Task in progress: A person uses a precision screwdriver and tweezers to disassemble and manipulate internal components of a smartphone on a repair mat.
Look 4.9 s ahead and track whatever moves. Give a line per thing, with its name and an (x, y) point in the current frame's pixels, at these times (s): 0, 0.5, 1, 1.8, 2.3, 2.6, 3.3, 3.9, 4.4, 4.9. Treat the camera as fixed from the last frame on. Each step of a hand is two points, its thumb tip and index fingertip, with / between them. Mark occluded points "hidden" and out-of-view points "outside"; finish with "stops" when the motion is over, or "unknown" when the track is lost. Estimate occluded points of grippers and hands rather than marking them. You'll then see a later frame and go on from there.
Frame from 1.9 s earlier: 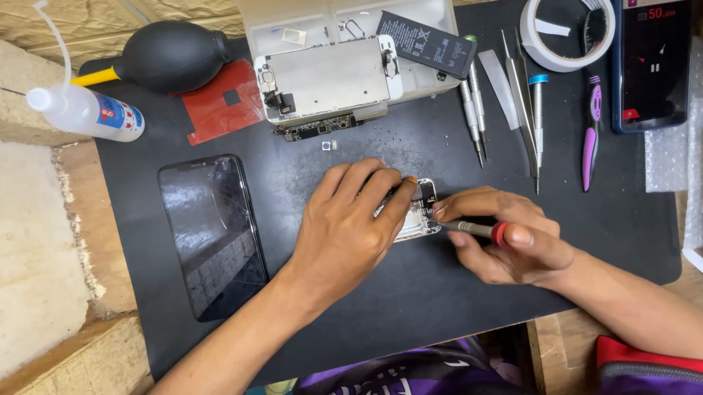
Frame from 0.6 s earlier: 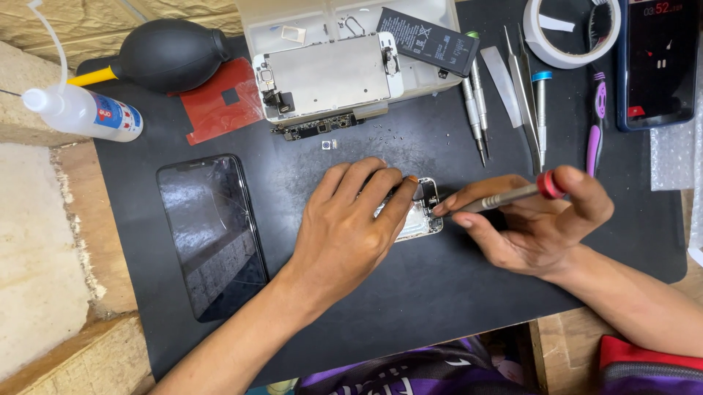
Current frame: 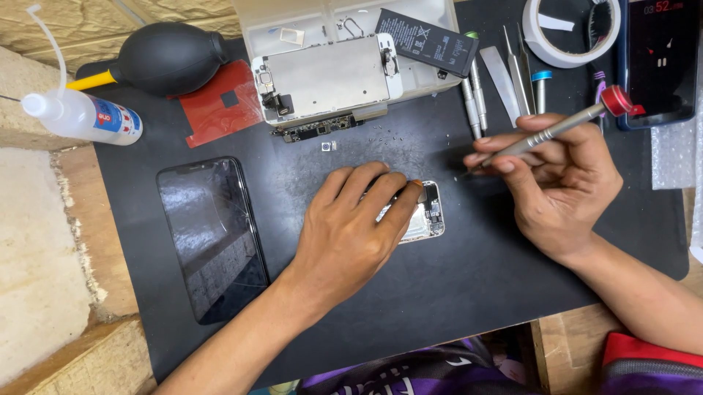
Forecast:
red-capped precision screwdriver: (546, 135) (518, 175) (523, 176) (450, 190) (445, 194) (446, 196) (445, 195) (449, 193) (446, 186) (449, 182)
left hand: (406, 185)/(413, 188) (406, 187)/(413, 188) (410, 189)/(414, 189) (415, 196)/(414, 194) (417, 193)/(409, 201) (417, 195)/(410, 196) (417, 194)/(411, 191) (416, 190)/(412, 191) (414, 194)/(410, 194) (413, 198)/(410, 192)
right hand: (503, 157)/(525, 128) (471, 170)/(488, 167) (486, 169)/(493, 172) (457, 194)/(455, 182) (445, 195)/(441, 186) (438, 205)/(436, 185) (440, 201)/(435, 178) (445, 195)/(438, 176) (441, 192)/(431, 176) (443, 188)/(435, 175)

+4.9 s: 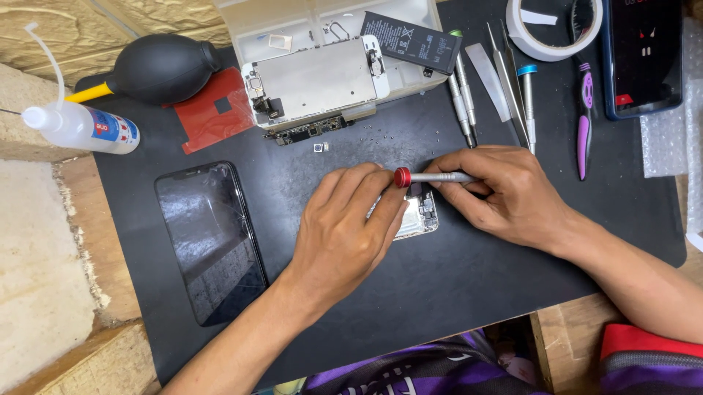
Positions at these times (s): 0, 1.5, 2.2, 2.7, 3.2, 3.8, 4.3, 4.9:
red-capped precision screwdriver: (439, 177) (444, 181) (477, 156) (502, 100) (445, 99) (481, 84) (505, 109) (488, 133)
small square metal phone component: (415, 190) (415, 192) (433, 170) (455, 122) (413, 119) stops
right hand: (434, 183)/(426, 170) (437, 184)/(429, 174) (453, 162)/(449, 156) (478, 107)/(477, 109) (431, 106)/(426, 106) (458, 91)/(455, 94) (507, 120)/(482, 114) (504, 144)/(476, 140)

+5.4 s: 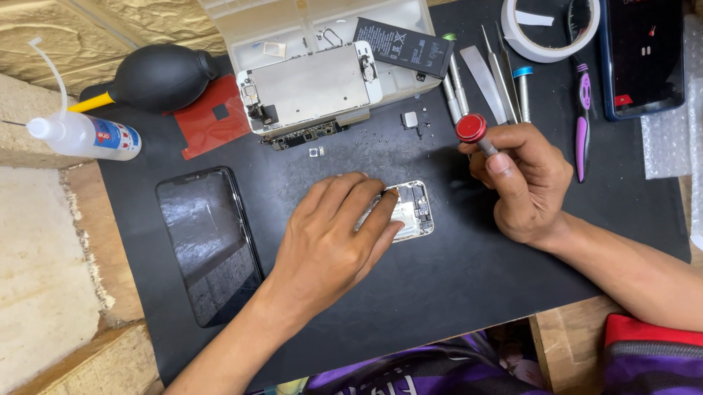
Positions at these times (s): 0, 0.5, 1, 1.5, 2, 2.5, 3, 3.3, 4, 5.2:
red-capped precision screwdriver: (484, 145) (494, 142) (514, 132) (527, 144) (514, 126) (523, 118) (527, 136) (489, 180) (468, 194) (462, 190)
left hand: (400, 215)/(391, 196) (417, 244)/(393, 196) stops
right hand: (498, 156)/(478, 146) (506, 153)/(484, 140) (511, 153)/(520, 136) (504, 159)/(524, 137) (504, 138)/(532, 107) (509, 130)/(540, 91) (507, 143)/(569, 107) (457, 198)/(567, 147) (468, 202)/(437, 199) (436, 204)/(501, 177)

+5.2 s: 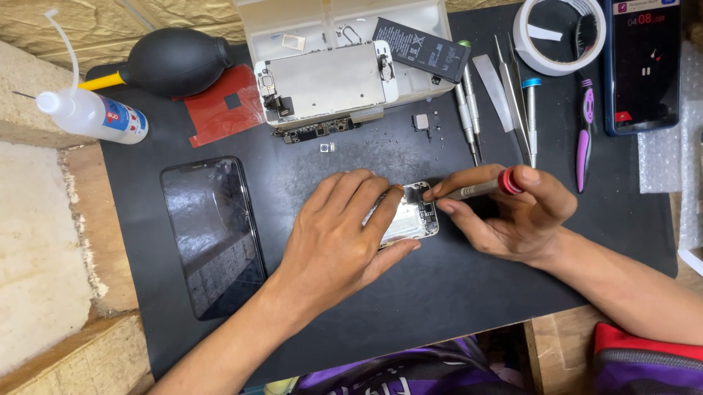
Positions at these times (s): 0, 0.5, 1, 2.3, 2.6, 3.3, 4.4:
red-capped precision screwdriver: (476, 190) (501, 158) (457, 181) (485, 206) (488, 198) (487, 196) (490, 212)
left hand: (420, 238)/(396, 194) (420, 238)/(395, 194) (420, 245)/(394, 200) (422, 241)/(404, 196) (419, 241)/(409, 208) (420, 240)/(413, 208) (418, 232)/(423, 222)
right hand: (446, 204)/(520, 177) (463, 168)/(557, 137) (442, 185)/(496, 178) (509, 198)/(444, 206) (472, 204)/(479, 205) (458, 205)/(530, 174) (517, 198)/(450, 214)

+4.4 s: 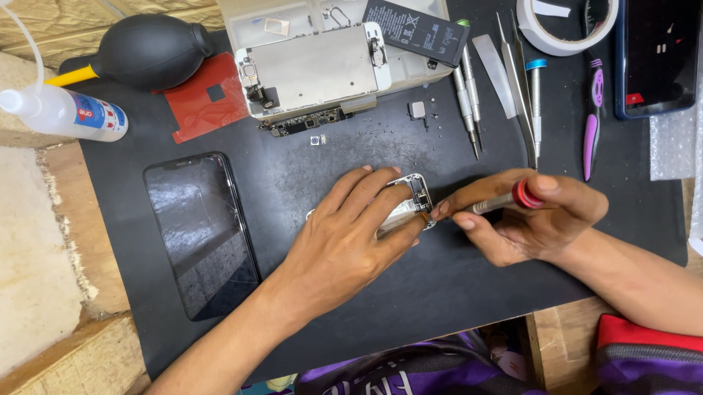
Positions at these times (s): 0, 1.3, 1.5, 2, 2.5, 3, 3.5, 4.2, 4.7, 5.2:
red-capped precision screwdriver: (491, 204) (476, 230) (476, 229) (478, 228) (479, 226) (475, 226) (495, 204) (459, 181) (511, 176) (475, 219)
right hand: (520, 189)/(449, 206) (456, 234)/(471, 218) (468, 232)/(520, 226) (463, 239)/(525, 223) (460, 233)/(526, 214) (457, 240)/(522, 221) (488, 215)/(472, 193) (457, 182)/(464, 183) (495, 173)/(514, 183) (442, 235)/(510, 196)

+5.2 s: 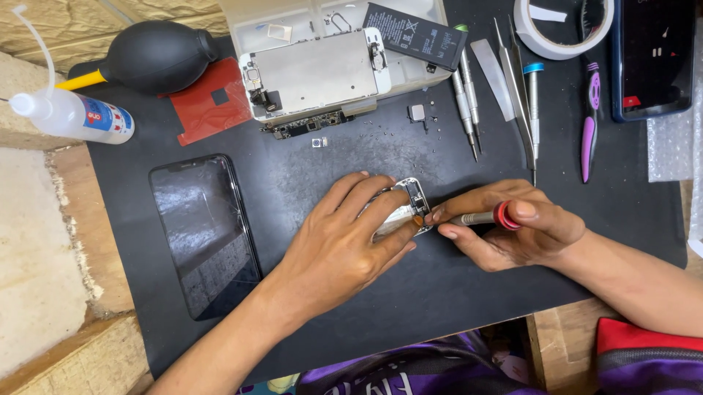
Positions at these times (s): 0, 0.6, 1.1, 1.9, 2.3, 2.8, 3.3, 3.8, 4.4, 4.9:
red-capped precision screwdriver: (475, 218) (487, 218) (496, 204) (490, 190) (433, 236) (423, 240) (473, 195) (494, 192) (479, 215) (471, 220)
left hand: (415, 236)/(414, 221) (417, 236)/(401, 227) (417, 234)/(408, 225) (415, 234)/(408, 225) (406, 233)/(397, 219) (397, 234)/(400, 216) (407, 227)/(418, 218) (412, 232)/(416, 219) (413, 232)/(412, 222) (413, 233)/(409, 222)
right hand: (442, 235)/(508, 195) (462, 232)/(483, 209) (545, 189)/(454, 203) (467, 199)/(537, 160) (438, 228)/(419, 222) (435, 223)/(423, 226) (466, 207)/(445, 191) (472, 207)/(474, 191) (456, 226)/(469, 206) (446, 227)/(454, 212)

